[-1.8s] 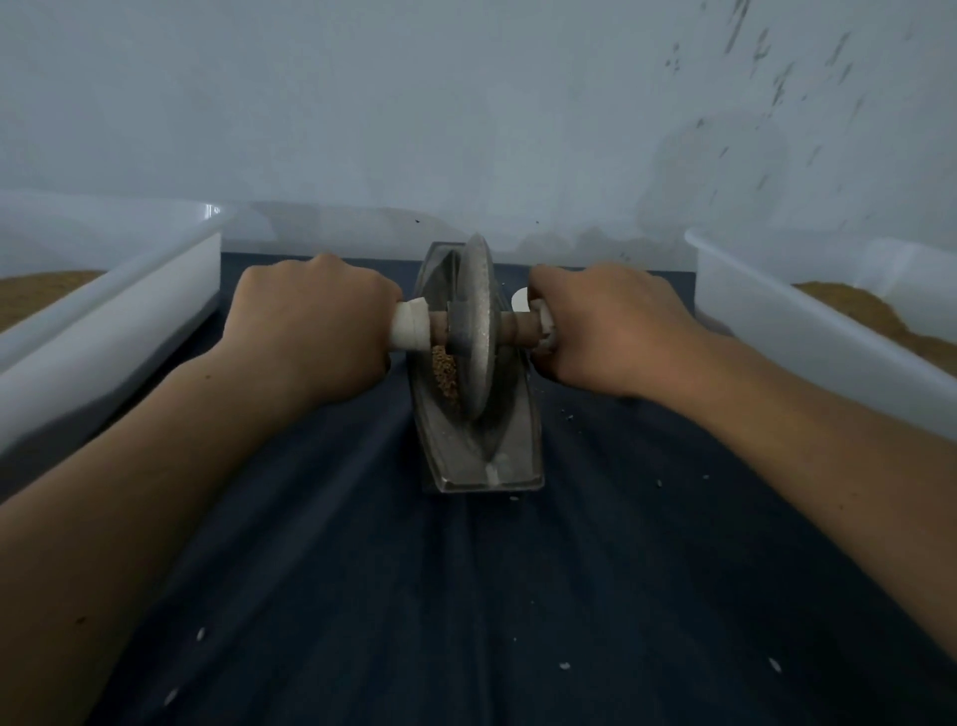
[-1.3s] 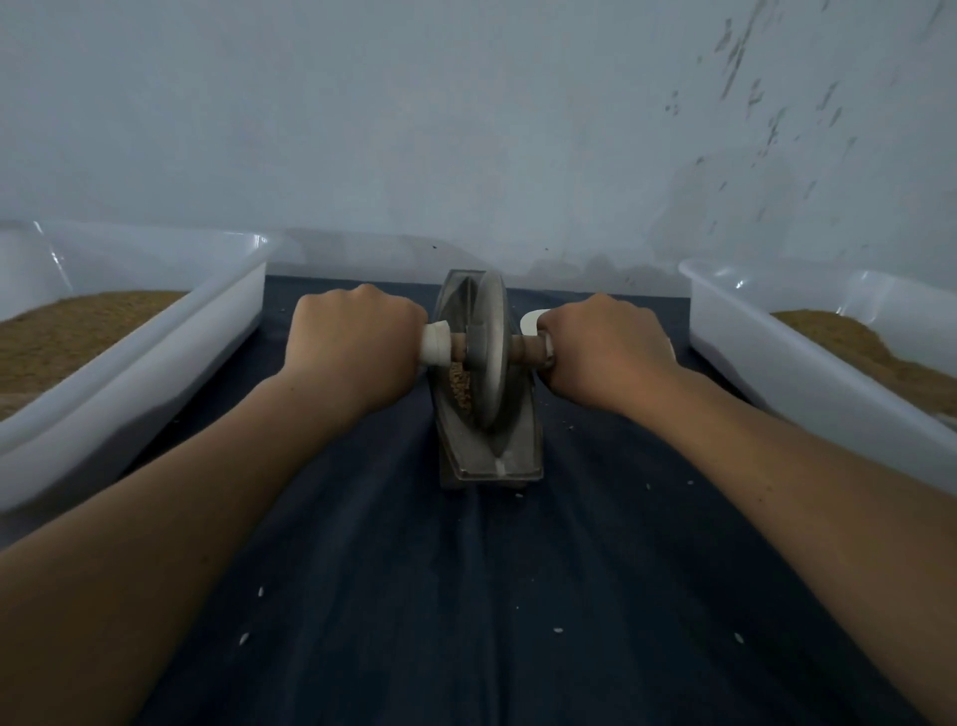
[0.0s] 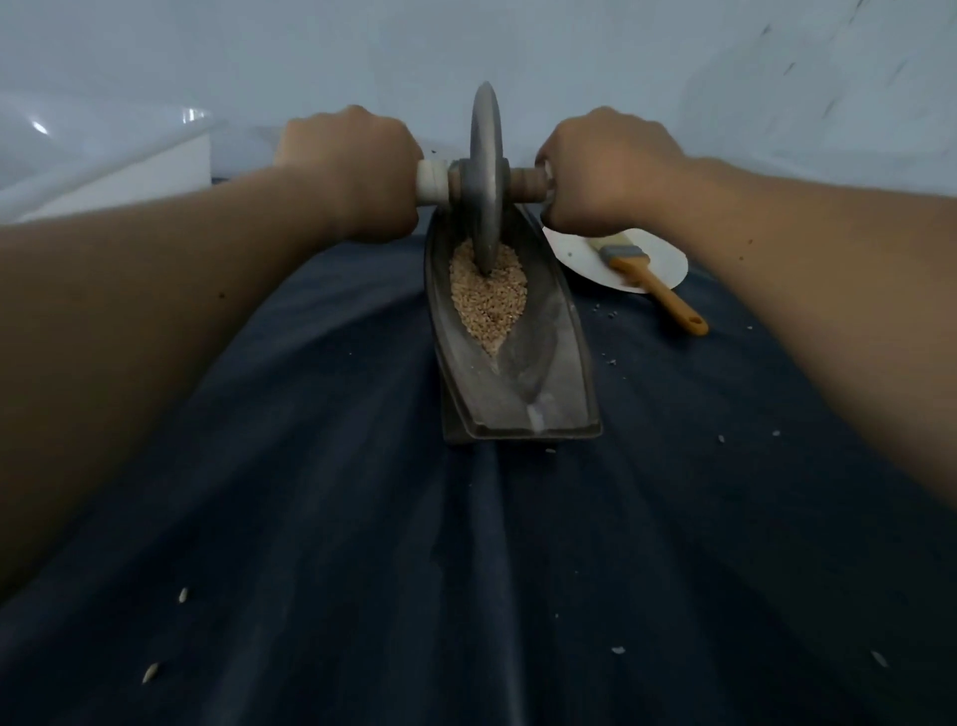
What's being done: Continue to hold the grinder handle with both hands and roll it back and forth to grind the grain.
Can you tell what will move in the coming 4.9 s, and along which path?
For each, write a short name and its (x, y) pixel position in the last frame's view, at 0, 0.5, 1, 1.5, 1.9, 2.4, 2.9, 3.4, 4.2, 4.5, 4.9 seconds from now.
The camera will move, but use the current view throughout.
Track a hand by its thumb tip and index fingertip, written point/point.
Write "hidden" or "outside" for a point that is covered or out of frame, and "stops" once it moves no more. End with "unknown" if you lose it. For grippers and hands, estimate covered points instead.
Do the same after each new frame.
metal grinding wheel with wooden handles: (486, 181) (498, 231) (503, 227) (482, 192) (488, 265) (485, 192) (506, 210) (527, 267) (528, 281) (494, 189) (533, 277)
left hand: (398, 204)/(397, 187) (399, 241)/(399, 235) (398, 224)/(395, 218) (393, 201)/(390, 199) (373, 320)/(366, 292) (401, 223)/(394, 206) (413, 202)/(415, 187) (390, 269)/(411, 241) (371, 296)/(387, 256) (405, 179)/(408, 172) (389, 274)/(384, 245)
right hand: (561, 204)/(556, 199) (578, 252)/(580, 252) (576, 257)/(582, 258) (559, 202)/(558, 193) (615, 259)/(638, 256) (574, 201)/(575, 197) (566, 254)/(576, 234) (616, 313)/(629, 285) (608, 303)/(639, 285) (545, 208)/(560, 205) (621, 296)/(642, 276)

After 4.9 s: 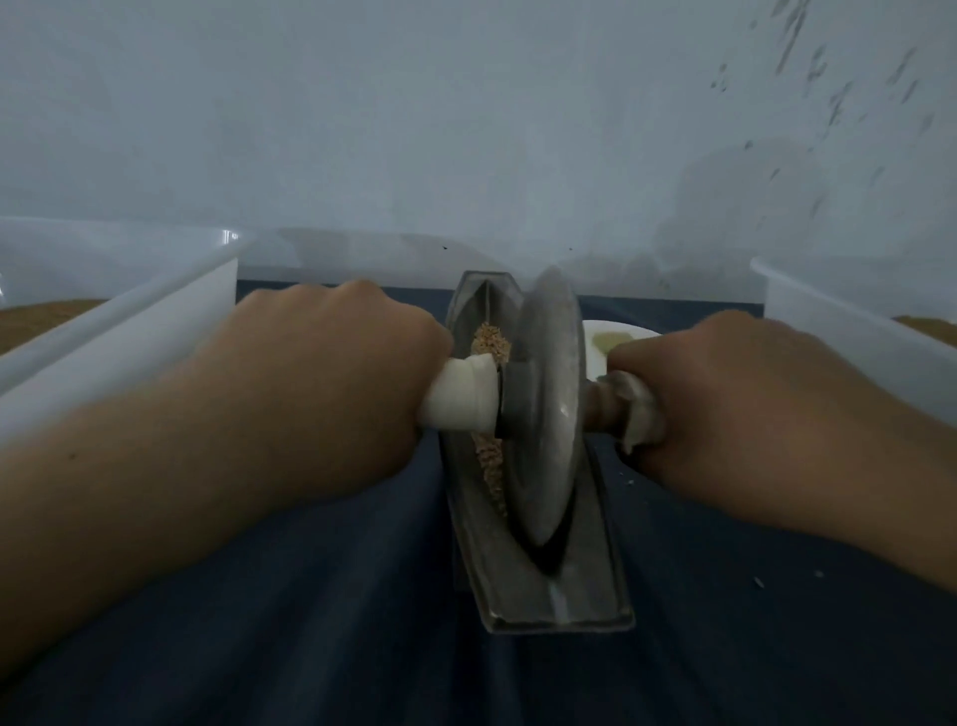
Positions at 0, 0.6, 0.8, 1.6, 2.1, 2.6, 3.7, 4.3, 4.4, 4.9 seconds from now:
metal grinding wheel with wooden handles: (546, 404) (506, 367) (530, 395) (528, 388) (493, 324) (504, 321) (497, 314) (497, 301) (496, 298) (522, 381)
left hand: (401, 397)/(397, 370) (402, 382)/(389, 364) (381, 403)/(372, 382) (386, 386)/(384, 366) (412, 322)/(407, 311) (411, 321)/(407, 311) (404, 316)/(401, 306) (403, 305)/(404, 297) (404, 299)/(406, 286) (379, 382)/(385, 368)
right hand: (637, 426)/(658, 406) (608, 370)/(612, 359) (645, 419)/(660, 395) (627, 407)/(649, 395) (585, 318)/(578, 310) (584, 324)/(588, 318) (583, 318)/(587, 310) (585, 310)/(581, 304) (583, 307)/(578, 299) (635, 396)/(654, 384)

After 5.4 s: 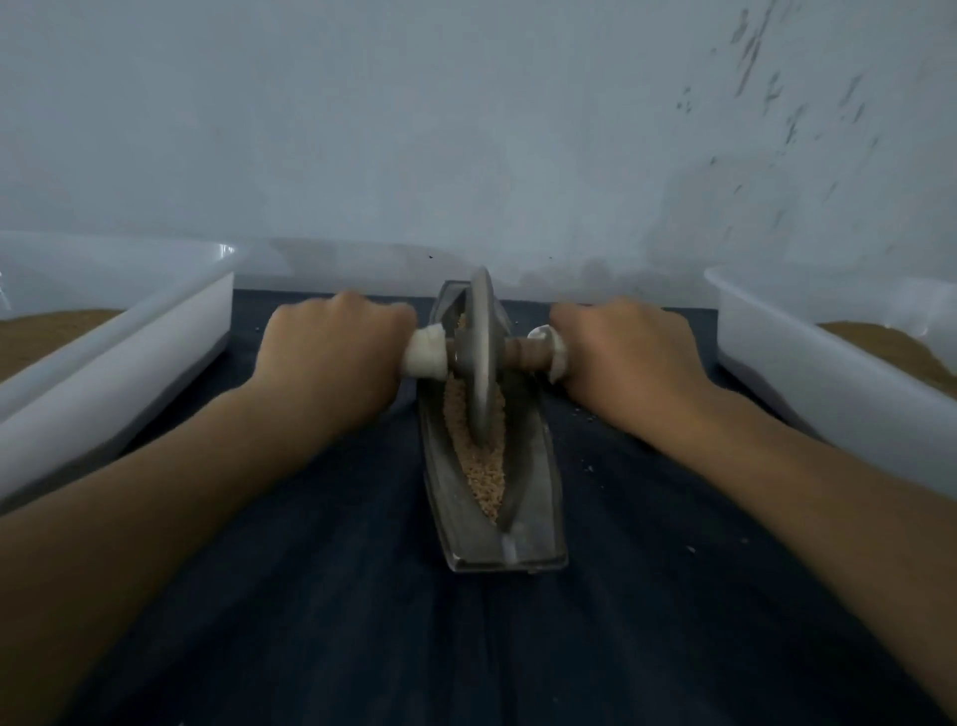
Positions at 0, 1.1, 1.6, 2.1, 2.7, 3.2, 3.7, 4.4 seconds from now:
metal grinding wheel with wooden handles: (481, 353) (497, 377) (495, 377) (472, 307) (480, 356) (485, 387) (478, 301) (485, 312)
left hand: (392, 357)/(386, 345) (383, 372)/(384, 361) (387, 382)/(386, 363) (404, 312)/(404, 303) (393, 352)/(395, 344) (372, 405)/(363, 378) (395, 299)/(401, 291) (408, 305)/(410, 299)
right hand: (565, 359)/(576, 351) (590, 398)/(605, 386) (583, 395)/(593, 386) (556, 313)/(551, 306) (566, 371)/(585, 366) (599, 404)/(609, 389) (547, 313)/(541, 307) (537, 327)/(541, 327)

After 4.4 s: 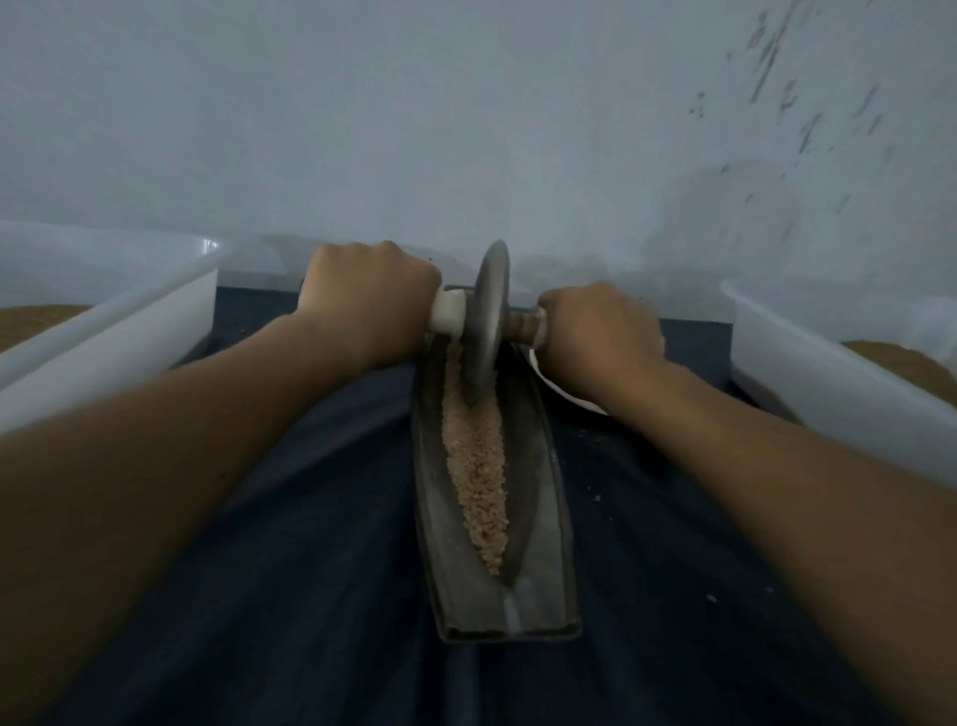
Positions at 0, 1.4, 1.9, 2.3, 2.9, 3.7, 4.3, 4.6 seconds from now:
metal grinding wheel with wooden handles: (487, 320) (481, 374) (481, 395) (476, 329) (501, 407) (489, 387) (502, 412) (478, 325)
left hand: (405, 310)/(407, 303) (371, 381)/(374, 366) (371, 416)/(362, 389) (385, 334)/(381, 329) (344, 415)/(351, 393) (381, 386)/(376, 374) (357, 417)/(354, 395) (383, 325)/(381, 322)
right hand: (542, 338)/(547, 338) (572, 379)/(582, 371) (588, 396)/(590, 385) (553, 337)/(550, 332) (607, 440)/(616, 415) (588, 404)/(602, 400) (614, 428)/(626, 410) (566, 328)/(566, 323)

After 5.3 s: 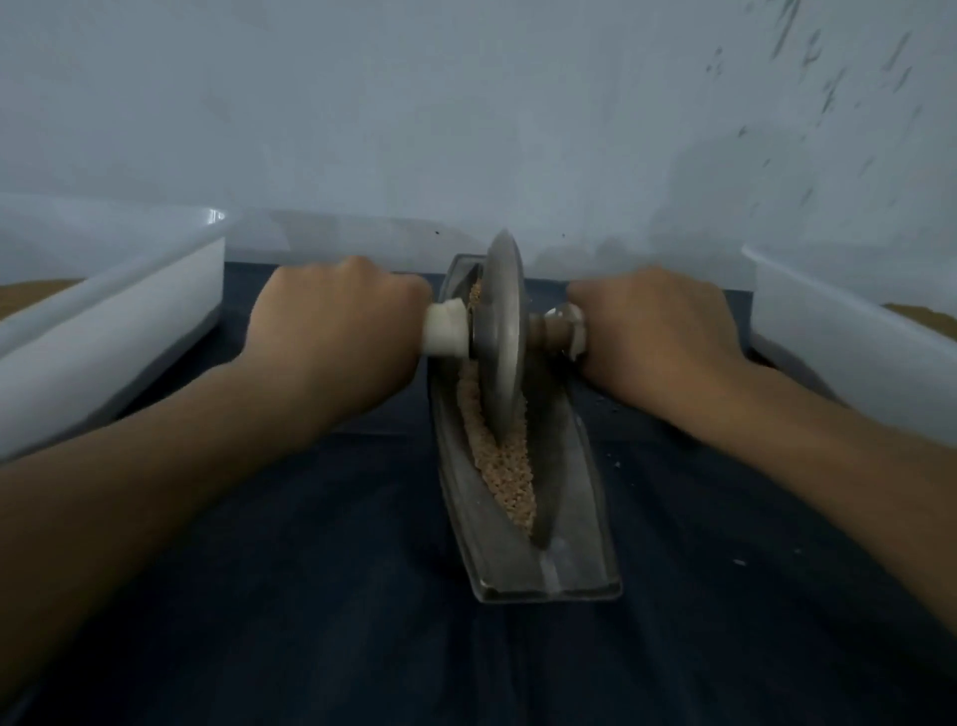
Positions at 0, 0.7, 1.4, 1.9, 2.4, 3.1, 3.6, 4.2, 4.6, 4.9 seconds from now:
metal grinding wheel with wooden handles: (502, 332) (506, 343) (497, 332) (492, 300) (506, 356) (483, 287) (497, 373) (481, 295) (527, 379) (503, 303)
left hand: (388, 325)/(388, 325) (411, 336)/(401, 326) (415, 340)/(415, 331) (418, 305)/(409, 297) (402, 351)/(395, 334) (390, 299)/(388, 293) (390, 381)/(378, 372) (404, 297)/(394, 295) (393, 376)/(397, 353) (415, 286)/(419, 281)
right hand: (590, 340)/(603, 336) (594, 358)/(606, 353) (577, 349)/(582, 348) (563, 305)/(576, 302) (617, 380)/(625, 357) (574, 290)/(569, 284) (624, 380)/(634, 375) (567, 298)/(569, 290) (636, 396)/(653, 380) (557, 312)/(575, 306)

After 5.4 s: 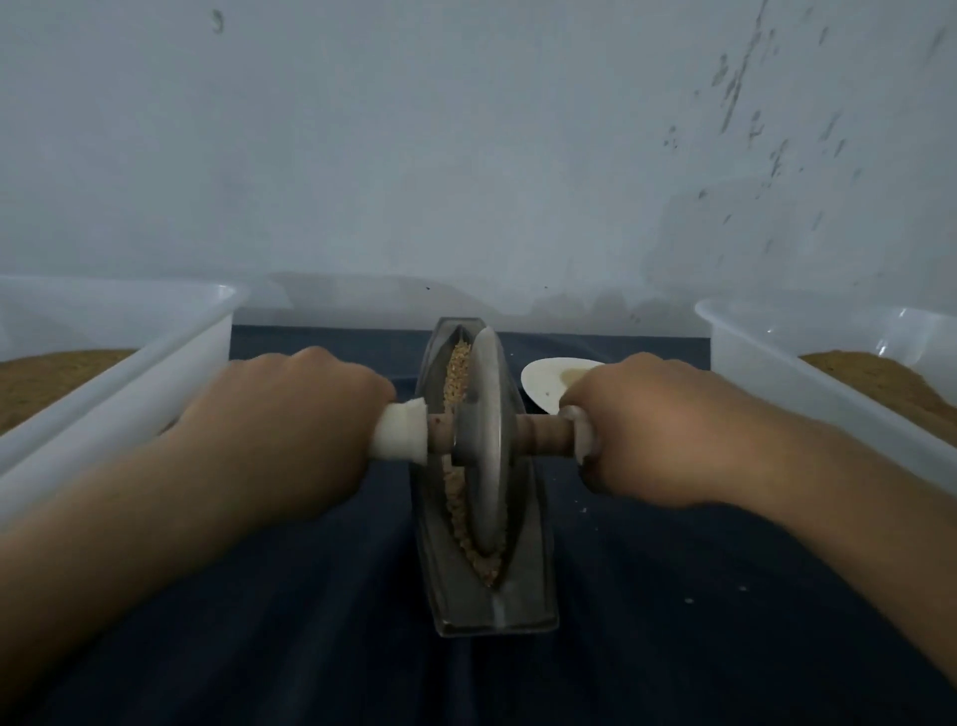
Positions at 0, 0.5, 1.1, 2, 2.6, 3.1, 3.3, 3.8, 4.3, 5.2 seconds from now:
metal grinding wheel with wooden handles: (487, 436) (470, 397) (454, 362) (483, 415) (484, 378) (463, 340) (482, 391) (466, 344) (468, 413) (476, 344)
left hand: (345, 446)/(352, 428) (367, 410)/(361, 399) (377, 373)/(379, 364) (362, 412)/(357, 402) (388, 362)/(390, 355) (386, 352)/(391, 341) (382, 387)/(382, 376) (390, 352)/(390, 343) (362, 428)/(367, 414) (396, 336)/(404, 325)
right hand: (593, 454)/(602, 437) (556, 391)/(555, 383) (529, 350)/(525, 344) (577, 419)/(573, 407) (547, 381)/(549, 375) (541, 337)/(529, 332) (553, 401)/(554, 393) (542, 347)/(528, 340) (568, 412)/(558, 399) (535, 352)/(528, 342)

